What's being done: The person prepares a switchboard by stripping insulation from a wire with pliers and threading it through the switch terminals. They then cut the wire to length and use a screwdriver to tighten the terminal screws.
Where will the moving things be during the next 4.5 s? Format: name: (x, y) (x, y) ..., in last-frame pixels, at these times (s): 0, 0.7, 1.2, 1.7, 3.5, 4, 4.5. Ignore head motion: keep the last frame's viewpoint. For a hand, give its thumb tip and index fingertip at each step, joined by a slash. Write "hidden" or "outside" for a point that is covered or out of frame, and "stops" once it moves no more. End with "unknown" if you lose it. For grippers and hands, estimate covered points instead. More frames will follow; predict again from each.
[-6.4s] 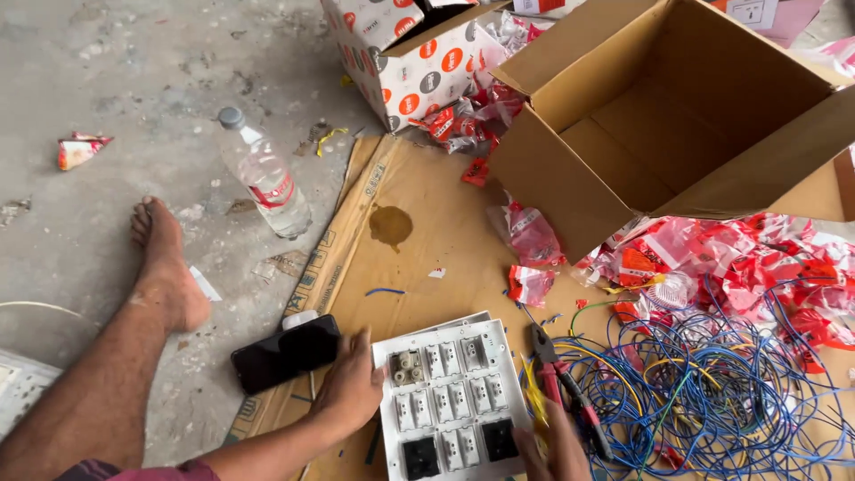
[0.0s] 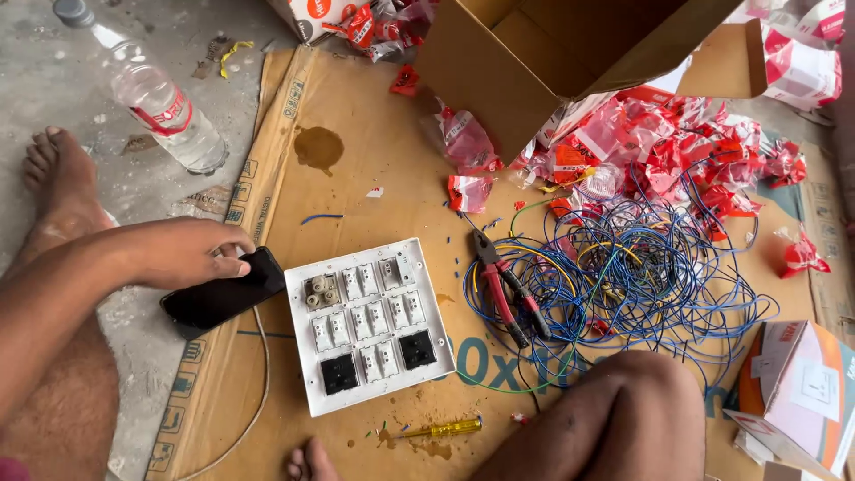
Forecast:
long blue wire: hidden hidden hidden hidden (548, 408) (602, 378) (438, 338)
left hand: (249, 271)/(249, 254) (264, 259)/(265, 241) (255, 247)/(259, 231) (275, 250)/(274, 238) (379, 436)/(363, 425) (431, 422)/(420, 417) (376, 375)/(380, 378)

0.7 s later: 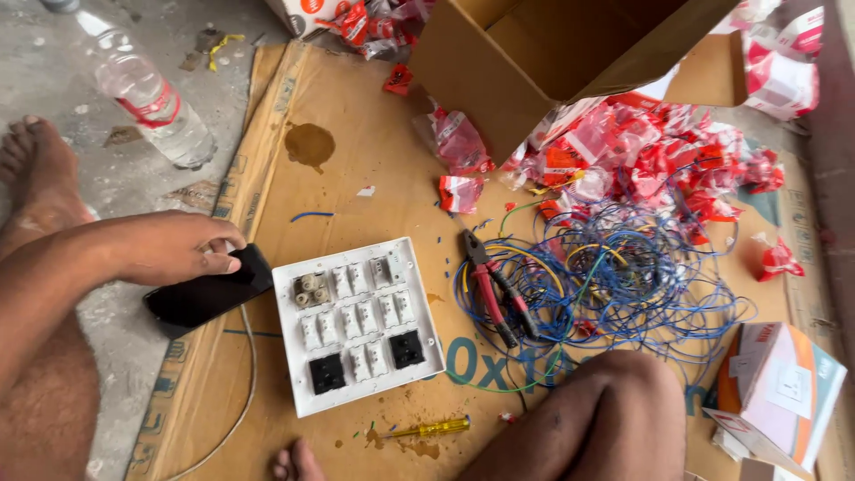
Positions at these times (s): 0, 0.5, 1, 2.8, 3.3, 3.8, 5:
long blue wire: hidden hidden hidden (519, 409) (573, 379) (414, 345) (380, 410)
left hand: (237, 270)/(238, 251) (227, 258)/(232, 241) (249, 260)/(247, 249) (355, 444)/(338, 434) (409, 430)/(397, 425) (353, 385)/(357, 388) (331, 377)/(335, 351)

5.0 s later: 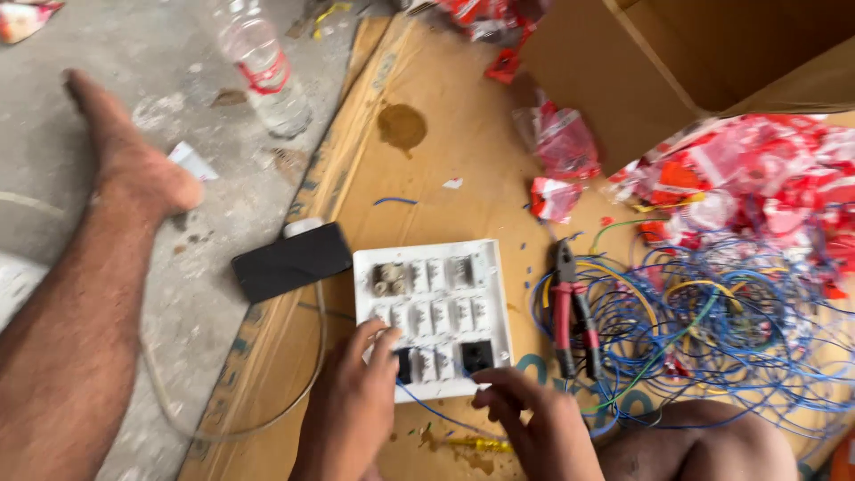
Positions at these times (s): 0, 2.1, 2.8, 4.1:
red-handled pliers: (570, 302) (519, 453) (527, 463) (611, 416)
long blue wire: (434, 412) outside outside (503, 478)
left hand: (388, 365)/(396, 338) (500, 424)/(493, 427) (505, 425)/(495, 434) (462, 385)/(459, 391)
right hand: (487, 403)/(479, 378) (513, 472)/(512, 441) outside/(510, 450) outside/(565, 411)

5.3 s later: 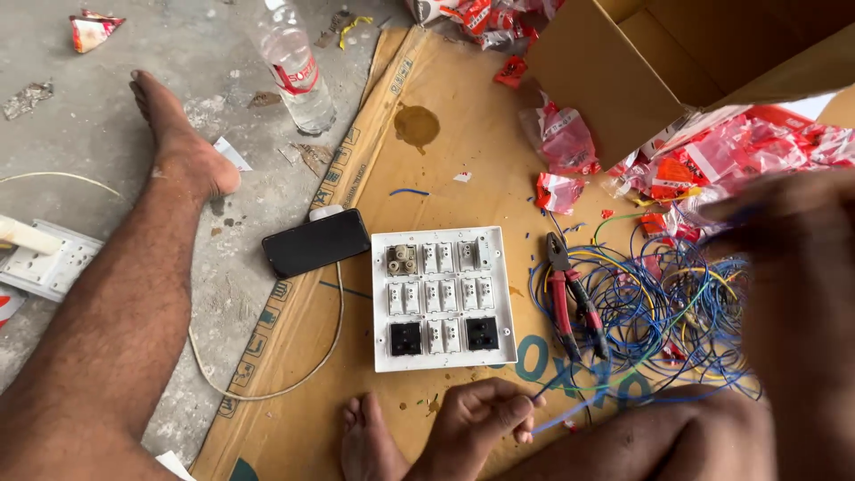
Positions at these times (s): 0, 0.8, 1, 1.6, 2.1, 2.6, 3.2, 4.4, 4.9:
long blue wire: (561, 414) (434, 295) (437, 290) (436, 302) (438, 299) (438, 303) (442, 300) stops
left hand: (517, 400)/(531, 397) (388, 310)/(383, 293) (398, 319)/(392, 297) (384, 309)/(388, 298) (391, 309)/(387, 306) (388, 313)/(385, 311) stops
right hand: (756, 218)/(725, 221) (491, 302)/(488, 303) (491, 301)/(490, 302) (490, 301)/(493, 300) (496, 297)/(498, 298) (492, 299)/(494, 301) (497, 295)/(497, 296) stops

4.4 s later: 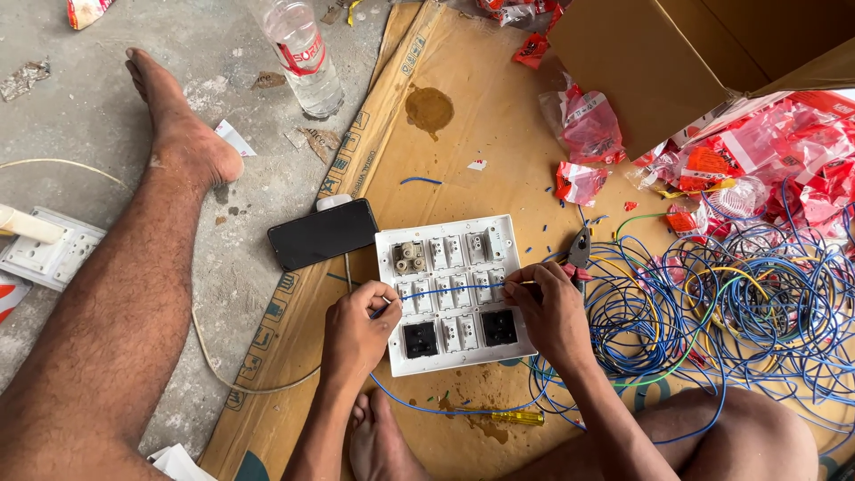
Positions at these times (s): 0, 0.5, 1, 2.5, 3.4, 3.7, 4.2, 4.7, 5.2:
red-handled pliers: (576, 265) (576, 265) (569, 275) (501, 402) (498, 401) (498, 411) (503, 407) (540, 434) (502, 414)
long blue wire: (452, 289) (452, 286) (460, 288) (498, 332) (499, 354) (488, 367) (507, 361) (576, 458) (519, 415)
left hand: (398, 302)/(395, 302) (402, 308)/(395, 305) (415, 305)/(407, 294) (468, 365)/(463, 368) (470, 372)/(459, 370) (460, 377)/(464, 388) (475, 386)/(467, 383) (505, 442)/(495, 442) (468, 411)/(466, 399)
right hand: (511, 284)/(513, 285) (512, 284)/(513, 285) (547, 294)/(575, 286) (490, 433)/(501, 358) (491, 432)/(500, 373) (489, 440)/(499, 375) (488, 436)/(493, 401) (523, 405)/(529, 361) (490, 464)/(482, 420)

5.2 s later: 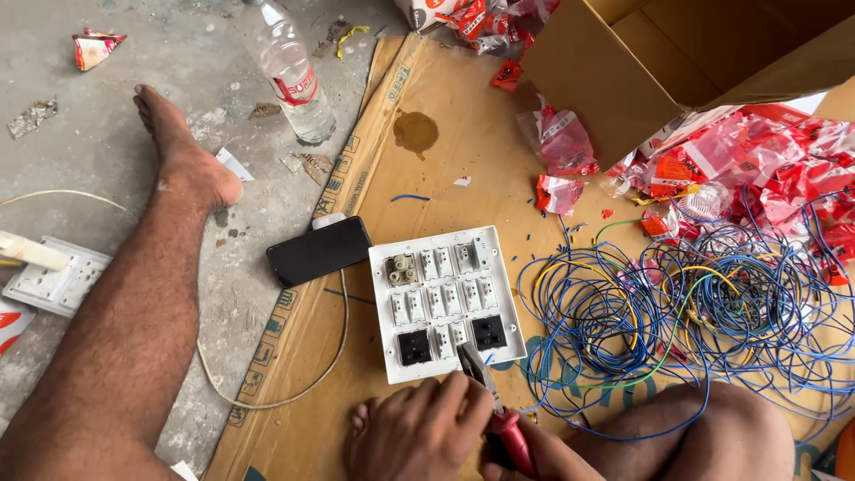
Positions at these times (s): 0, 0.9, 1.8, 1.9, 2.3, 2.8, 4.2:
red-handled pliers: (500, 414) (521, 420) (530, 363) (537, 353) (540, 362) (546, 342) (560, 290)
long blue wire: (514, 410) (563, 437) (483, 366) (503, 355) (502, 347) (516, 269) (517, 263)
left hand: (467, 410)/(465, 398) (494, 440)/(495, 464) (512, 360)/(489, 307) (539, 367)/(497, 312) (550, 382)/(503, 357) (551, 354)/(500, 358) (572, 315)/(546, 314)
right hand: (491, 466)/(481, 425) (509, 424)/(512, 382) (518, 379)/(530, 353) (529, 376)/(541, 343) (544, 379)/(541, 335) (536, 355)/(545, 314) (558, 304)/(558, 267)

